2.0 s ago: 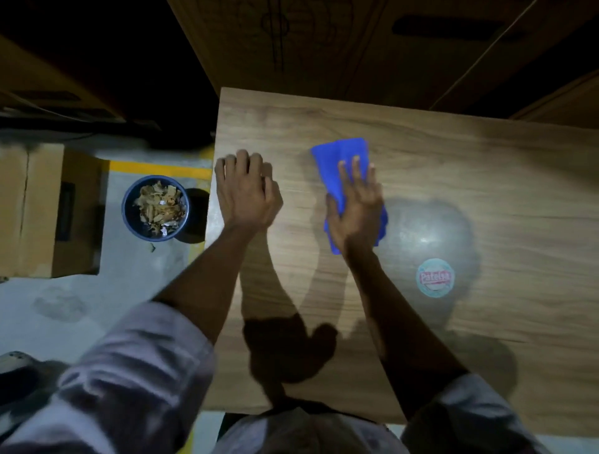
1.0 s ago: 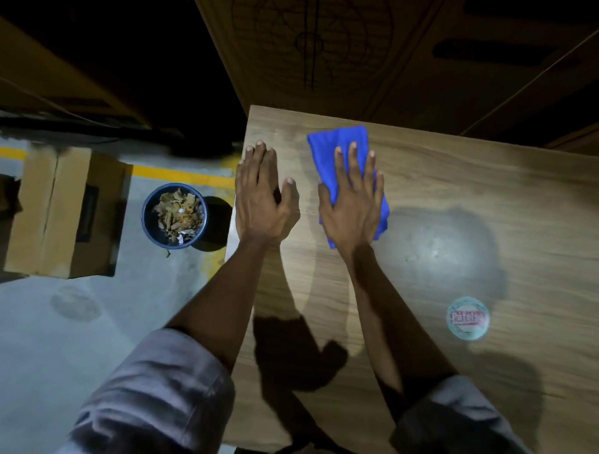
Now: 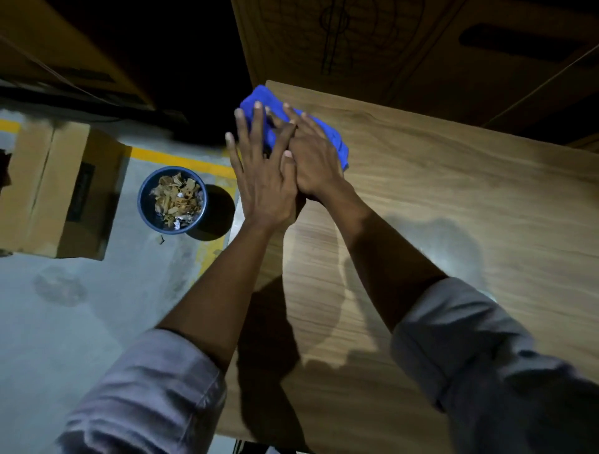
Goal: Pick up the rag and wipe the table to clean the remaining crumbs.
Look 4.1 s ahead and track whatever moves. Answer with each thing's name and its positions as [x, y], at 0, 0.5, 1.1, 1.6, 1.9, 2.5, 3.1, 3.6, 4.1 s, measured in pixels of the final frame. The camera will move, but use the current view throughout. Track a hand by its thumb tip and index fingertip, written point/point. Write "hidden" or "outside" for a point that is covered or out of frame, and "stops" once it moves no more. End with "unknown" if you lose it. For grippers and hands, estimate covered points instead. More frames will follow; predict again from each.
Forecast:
blue cloth rag: [293, 133] [283, 193] [283, 231] [312, 207] [268, 230] [381, 273] [281, 281] [290, 242] [257, 335]
left hand: [288, 149]/[282, 116] [282, 206]/[279, 176] [244, 253]/[237, 222] [266, 256]/[243, 222] [250, 253]/[232, 221] [263, 266]/[246, 238] [250, 282]/[229, 244] [243, 271]/[220, 240] [216, 328]/[236, 298]
right hand: [272, 147]/[271, 112] [267, 200]/[260, 171] [284, 226]/[275, 217] [294, 219]/[299, 180] [258, 247]/[243, 214] [353, 262]/[385, 239] [262, 295]/[257, 256] [269, 254]/[278, 215] [229, 364]/[225, 325]

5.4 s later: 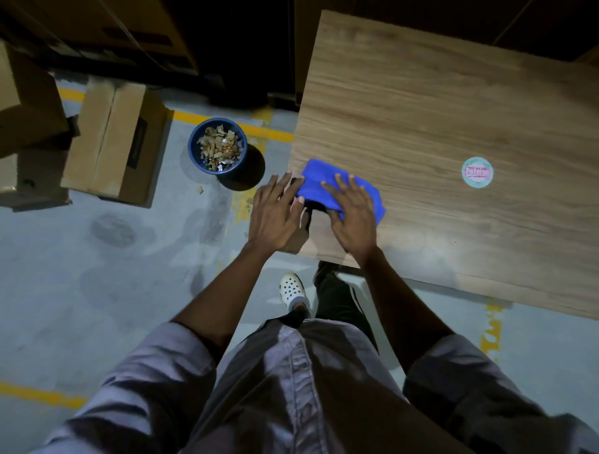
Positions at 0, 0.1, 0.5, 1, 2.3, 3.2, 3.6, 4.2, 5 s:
blue cloth rag: [342, 192] [341, 198] [311, 211] [320, 268] [325, 249] [408, 254] [516, 262] outside outside
left hand: [298, 197]/[297, 180] [305, 207]/[307, 186] [290, 234]/[292, 212] [295, 284]/[300, 264] [317, 221]/[319, 219] [405, 226]/[394, 229] [502, 248]/[503, 265] outside outside
right hand: [334, 209]/[327, 184] [323, 215]/[324, 192] [300, 230]/[295, 209] [304, 279]/[296, 265] [339, 237]/[332, 232] [410, 266]/[417, 240] [519, 305]/[523, 258] outside outside

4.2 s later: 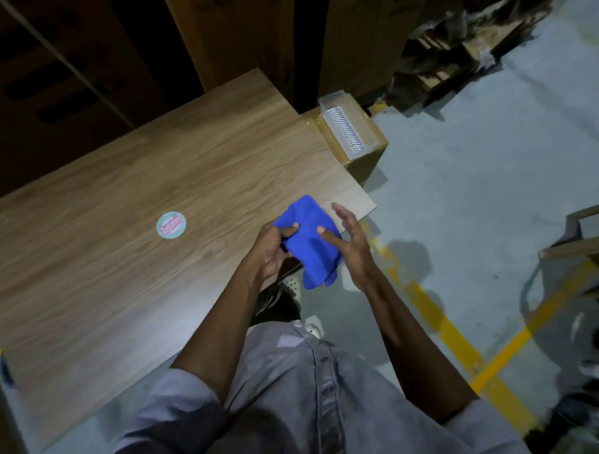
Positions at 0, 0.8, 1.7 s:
blue cloth rag: [310, 240] [364, 125] [347, 116]
left hand: [300, 230]/[303, 220] [350, 112]/[347, 112] [338, 112]/[325, 106]
right hand: [316, 233]/[329, 209] [370, 129]/[374, 132] [359, 119]/[364, 119]

